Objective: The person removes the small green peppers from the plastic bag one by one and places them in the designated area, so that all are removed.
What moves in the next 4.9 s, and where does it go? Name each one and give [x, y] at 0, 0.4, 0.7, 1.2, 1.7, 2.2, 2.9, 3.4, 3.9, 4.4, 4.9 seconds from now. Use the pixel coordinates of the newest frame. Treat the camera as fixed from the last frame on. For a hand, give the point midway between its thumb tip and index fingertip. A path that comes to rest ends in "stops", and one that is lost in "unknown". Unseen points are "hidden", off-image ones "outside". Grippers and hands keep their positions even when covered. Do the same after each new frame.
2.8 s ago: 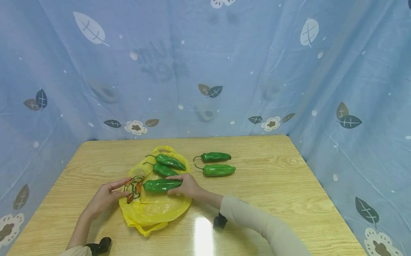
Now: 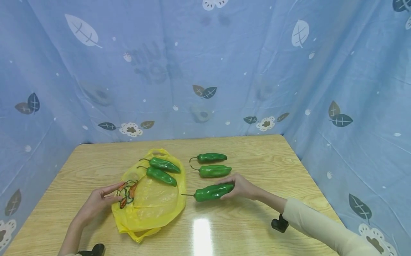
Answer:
right hand: [218, 193] [222, 194] [223, 191] [223, 189] [221, 189] [222, 188] [224, 180] [215, 178] [195, 187] [178, 187] [167, 178]

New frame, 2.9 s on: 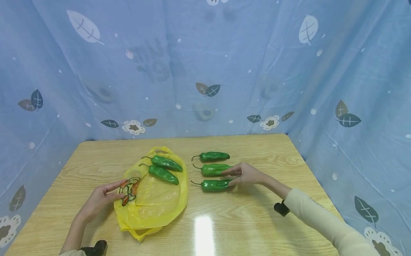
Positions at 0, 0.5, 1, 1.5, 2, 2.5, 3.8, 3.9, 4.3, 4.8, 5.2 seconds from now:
green pepper: [164, 174] [164, 174] [164, 174] [164, 174] [164, 174] [161, 173] [163, 173] [165, 174] [173, 173] [193, 169] [205, 165]
right hand: [226, 180] [217, 178] [197, 186] [180, 186] [169, 177] [164, 176] [165, 177] [167, 177] [176, 176] [196, 172] [207, 169]

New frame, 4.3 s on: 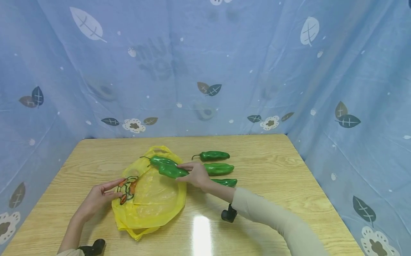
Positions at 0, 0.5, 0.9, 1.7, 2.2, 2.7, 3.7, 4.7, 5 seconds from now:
green pepper: [174, 171] [194, 168] [205, 164] [236, 165] [246, 162] [252, 161] stops
right hand: [176, 174] [196, 171] [208, 168] [239, 165] [250, 162] [256, 160] [257, 155] [261, 149] [254, 155]

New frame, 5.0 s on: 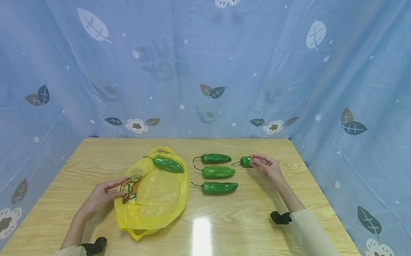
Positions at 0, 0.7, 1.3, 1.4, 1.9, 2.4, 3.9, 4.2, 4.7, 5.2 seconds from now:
right hand: [256, 159] [240, 169] [221, 164] [215, 163] [185, 160] [170, 165] [170, 168] [168, 169] [169, 168] [179, 166]

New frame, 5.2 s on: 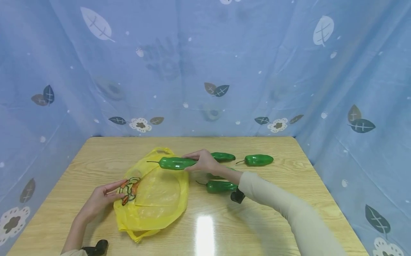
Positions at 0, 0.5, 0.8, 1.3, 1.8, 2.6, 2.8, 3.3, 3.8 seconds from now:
green pepper: [178, 164] [190, 164] [197, 168] [215, 175] [230, 175] [264, 174] [268, 174] stops
right hand: [183, 165] [196, 166] [203, 169] [221, 175] [240, 177] [272, 176] [276, 175] [276, 174] [273, 172]

